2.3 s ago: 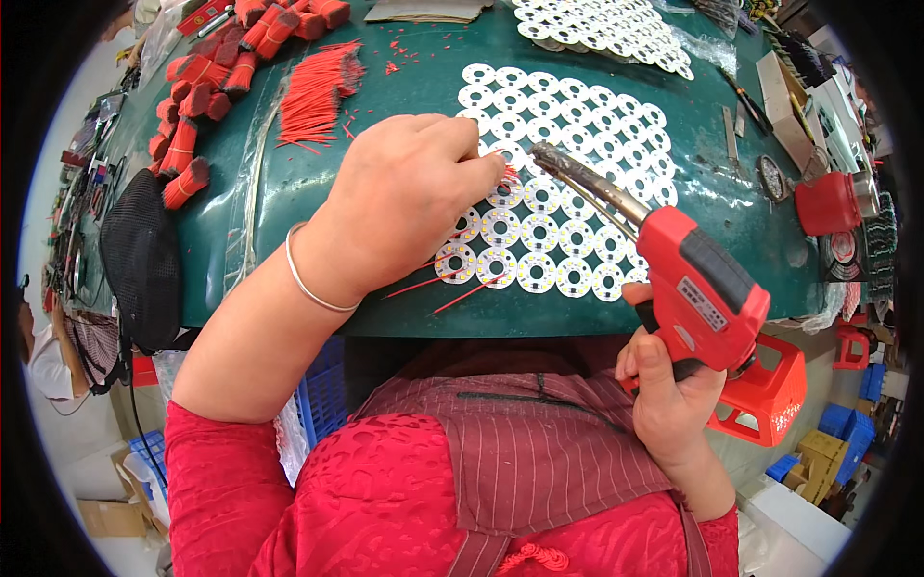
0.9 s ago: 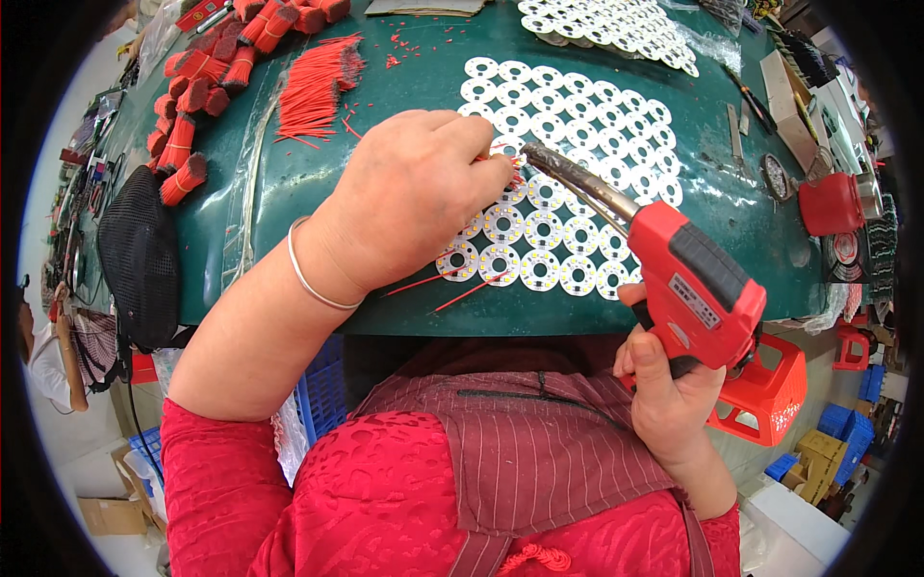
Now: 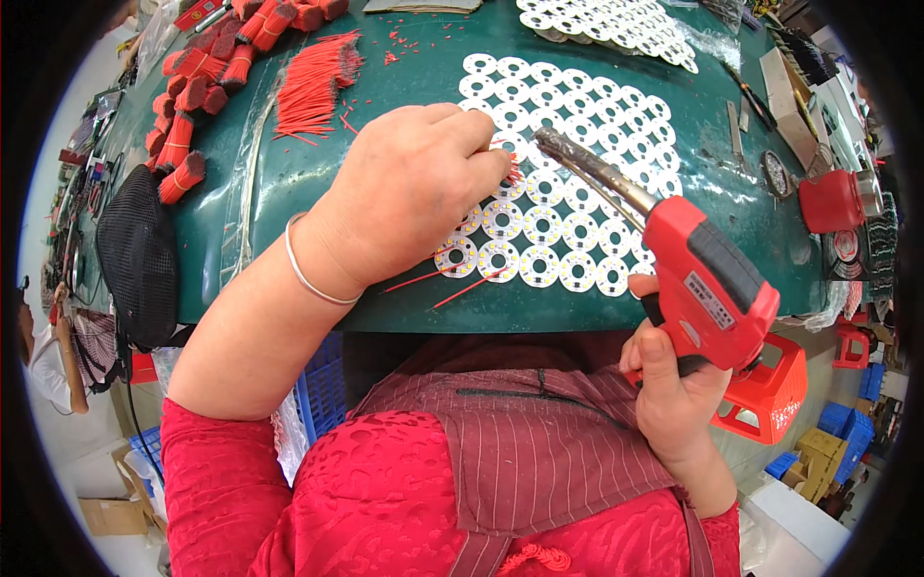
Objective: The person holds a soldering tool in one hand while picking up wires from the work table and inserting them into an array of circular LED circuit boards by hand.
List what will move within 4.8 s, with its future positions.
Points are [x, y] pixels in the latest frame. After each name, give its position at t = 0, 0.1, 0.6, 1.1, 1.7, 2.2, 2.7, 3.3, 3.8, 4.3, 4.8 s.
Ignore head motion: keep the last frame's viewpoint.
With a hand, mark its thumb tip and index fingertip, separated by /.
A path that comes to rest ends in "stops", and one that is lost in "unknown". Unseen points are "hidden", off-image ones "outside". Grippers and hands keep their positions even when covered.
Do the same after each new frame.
red soldering gun: [690, 268] [687, 269] [680, 272] [671, 269] [685, 273] [698, 293] [697, 299] [677, 292] [669, 287] [665, 286] [690, 292]
small bunch of red wires: [513, 170] [514, 169] [509, 172] [514, 170] [512, 174] [518, 167] [500, 186] stops
left hand: [480, 176]/[494, 162] [480, 176]/[496, 164] [480, 175]/[501, 161] [482, 176]/[499, 160] [478, 176]/[501, 160] [467, 162]/[506, 151] [458, 187]/[486, 178] stops
right hand: [645, 333]/[663, 277] [647, 335]/[666, 276] [642, 334]/[647, 310] [622, 338]/[644, 293] [644, 333]/[648, 317] [654, 355]/[662, 317] [649, 366]/[661, 311] [632, 365]/[658, 294] [630, 358]/[651, 293] [609, 361]/[631, 312] [641, 362]/[658, 300]

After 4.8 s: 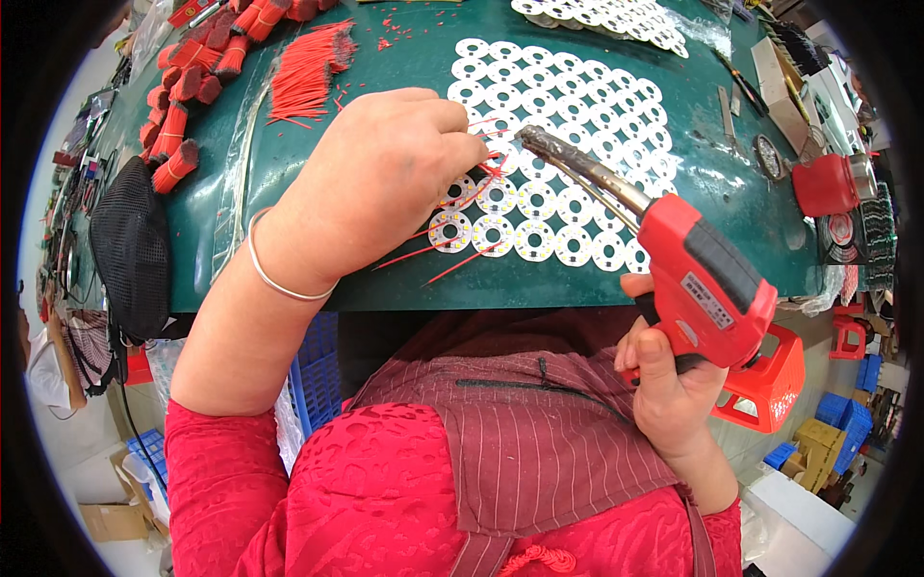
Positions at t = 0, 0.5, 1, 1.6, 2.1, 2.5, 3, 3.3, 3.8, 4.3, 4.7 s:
red soldering gun: [687, 265] [697, 276] [697, 276] [696, 275] [688, 277] [678, 277] [668, 280] [674, 279] [673, 281] [683, 280] [684, 282]
small bunch of red wires: [489, 166] [495, 124] [499, 183] [496, 192] [499, 187] [497, 187] [497, 186] [496, 186] [496, 186] [481, 203] [474, 193]
left hand: [455, 171]/[473, 156] [454, 129]/[473, 117] [468, 186]/[500, 166] [464, 189]/[496, 179] [466, 181]/[498, 174] [463, 180]/[499, 173] [463, 183]/[496, 172] [462, 183]/[494, 172] [463, 184]/[495, 172] [440, 195]/[478, 191] [431, 186]/[472, 180]
right hand: [641, 336]/[656, 275] [649, 343]/[664, 281] [657, 339]/[661, 302] [655, 341]/[662, 297] [646, 347]/[662, 284] [638, 347]/[657, 279] [619, 354]/[641, 298] [628, 346]/[651, 285] [624, 352]/[655, 280] [638, 350]/[664, 279] [636, 352]/[659, 284]

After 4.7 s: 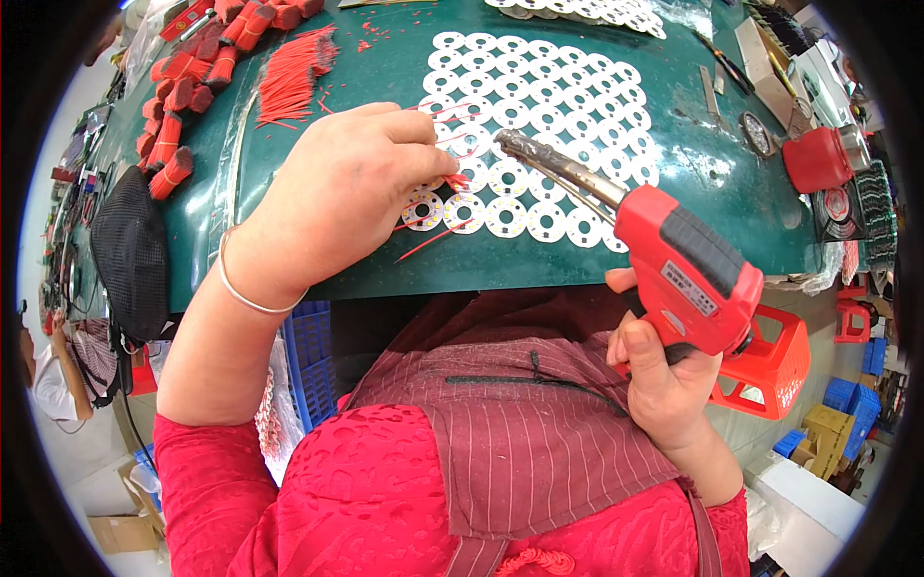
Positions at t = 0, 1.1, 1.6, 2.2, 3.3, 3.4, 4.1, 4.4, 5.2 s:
red soldering gun: [670, 255] [678, 264] [670, 266] [663, 267] [650, 268] [651, 268] [648, 268] [662, 268] [667, 269]
left hand: [412, 176]/[451, 167] [434, 197]/[455, 178] [438, 201]/[452, 180] [435, 195]/[449, 178] [435, 196]/[452, 181] [436, 197]/[452, 180] [438, 197]/[454, 180] [437, 198]/[453, 181] [422, 192]/[454, 174]

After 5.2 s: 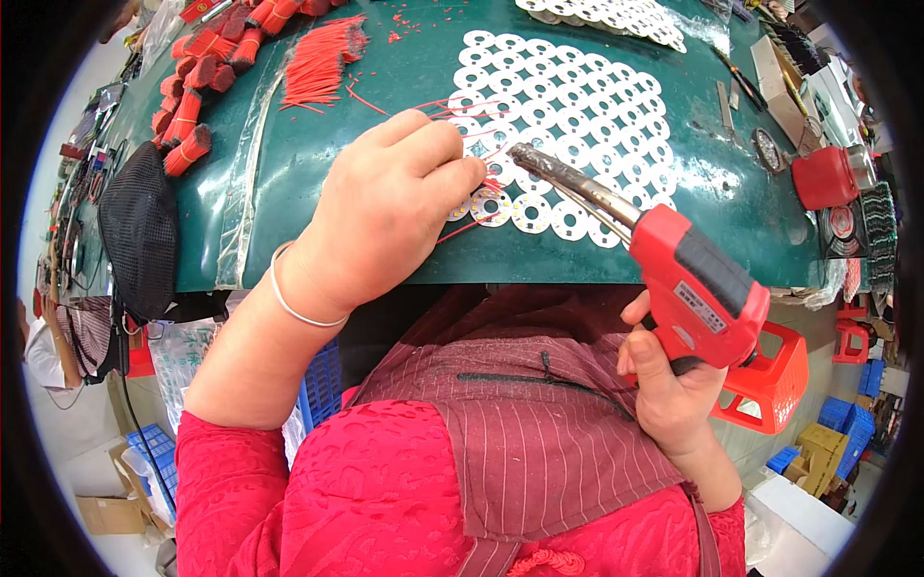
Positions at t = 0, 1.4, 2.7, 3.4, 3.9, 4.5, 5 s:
red soldering gun: [681, 273] [672, 290] [689, 309] [670, 307] [663, 307] [663, 307] [681, 308]
small bunch of red wires: [489, 185] [502, 195] [486, 212] stops
left hand: [449, 184]/[482, 168] [463, 198]/[488, 183] [452, 214]/[470, 199] stops
right hand: [628, 340]/[653, 276] [621, 358]/[640, 311] [635, 376]/[666, 309] [617, 378]/[644, 309] [610, 377]/[629, 334] [612, 376]/[632, 322] [623, 377]/[653, 309]

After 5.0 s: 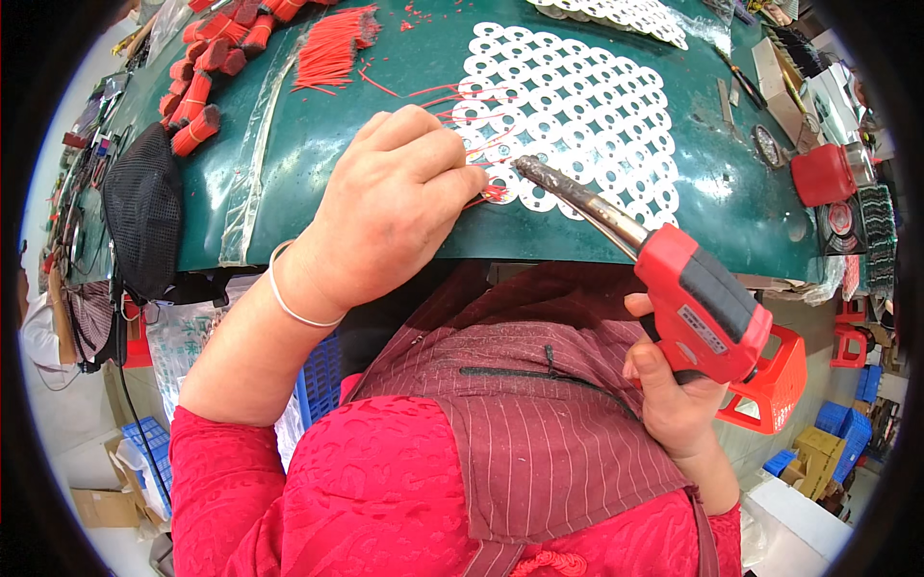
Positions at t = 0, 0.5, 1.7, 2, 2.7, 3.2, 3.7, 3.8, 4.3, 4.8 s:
red soldering gun: [684, 288] [718, 287] [699, 197] [700, 196] [691, 195] [687, 197] [704, 205] [704, 208] [702, 218] [701, 217]
small bunch of red wires: [491, 192] [492, 175] [534, 112] [538, 110] [538, 110] [539, 111] [538, 110] [538, 108] [544, 118] [547, 120]
left hand: [456, 196]/[478, 179] [457, 170]/[471, 162] [510, 105]/[520, 99] [508, 100]/[523, 97] [511, 102]/[525, 99] [515, 103]/[525, 100] [516, 103]/[527, 100] [518, 101]/[528, 97] [516, 114]/[532, 107] [519, 116]/[538, 106]
right hand: [628, 358]/[656, 289] [667, 342]/[693, 279] [658, 258]/[679, 205] [664, 255]/[679, 208] [657, 257]/[666, 226] [650, 261]/[664, 221] [663, 260]/[679, 214] [663, 265]/[681, 216] [662, 273]/[671, 240] [664, 270]/[666, 250]

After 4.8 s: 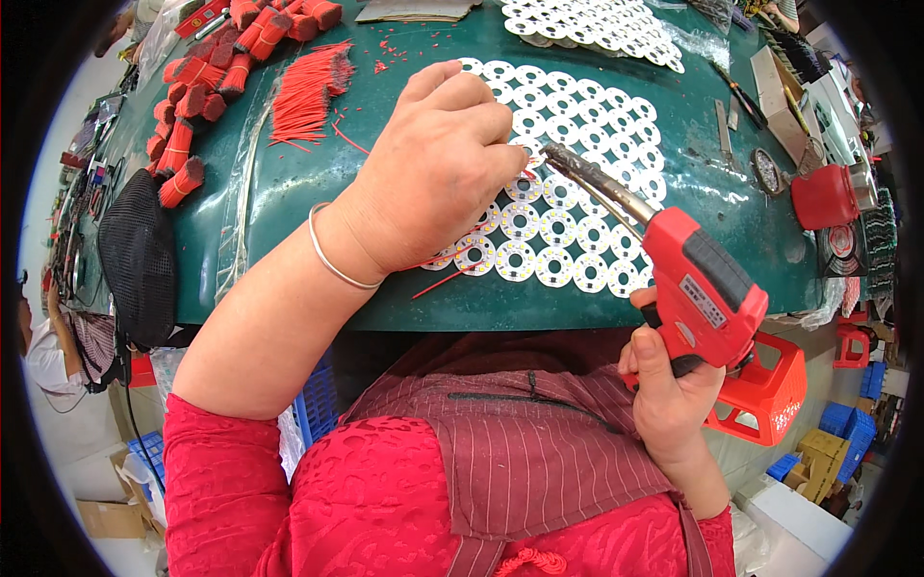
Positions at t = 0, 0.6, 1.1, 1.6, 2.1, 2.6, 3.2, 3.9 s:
red soldering gun: [687, 274] [679, 274] [689, 275] [676, 274] [694, 278] [691, 295] [677, 299] [672, 294]
small bunch of red wires: [527, 173] [525, 174] [524, 174] [523, 174] [522, 174] [521, 182] [512, 191] [510, 189]
left hand: [498, 170]/[517, 159] [504, 172]/[516, 162] [500, 171]/[516, 160] [501, 168]/[515, 161] [495, 170]/[516, 160] [498, 174]/[509, 169] [486, 186]/[497, 180] [487, 182]/[493, 180]
right hand: [645, 331]/[649, 308] [634, 334]/[656, 288] [640, 333]/[667, 279] [624, 333]/[650, 294] [645, 332]/[665, 290] [640, 351]/[668, 297] [629, 359]/[651, 317] [625, 351]/[646, 311]

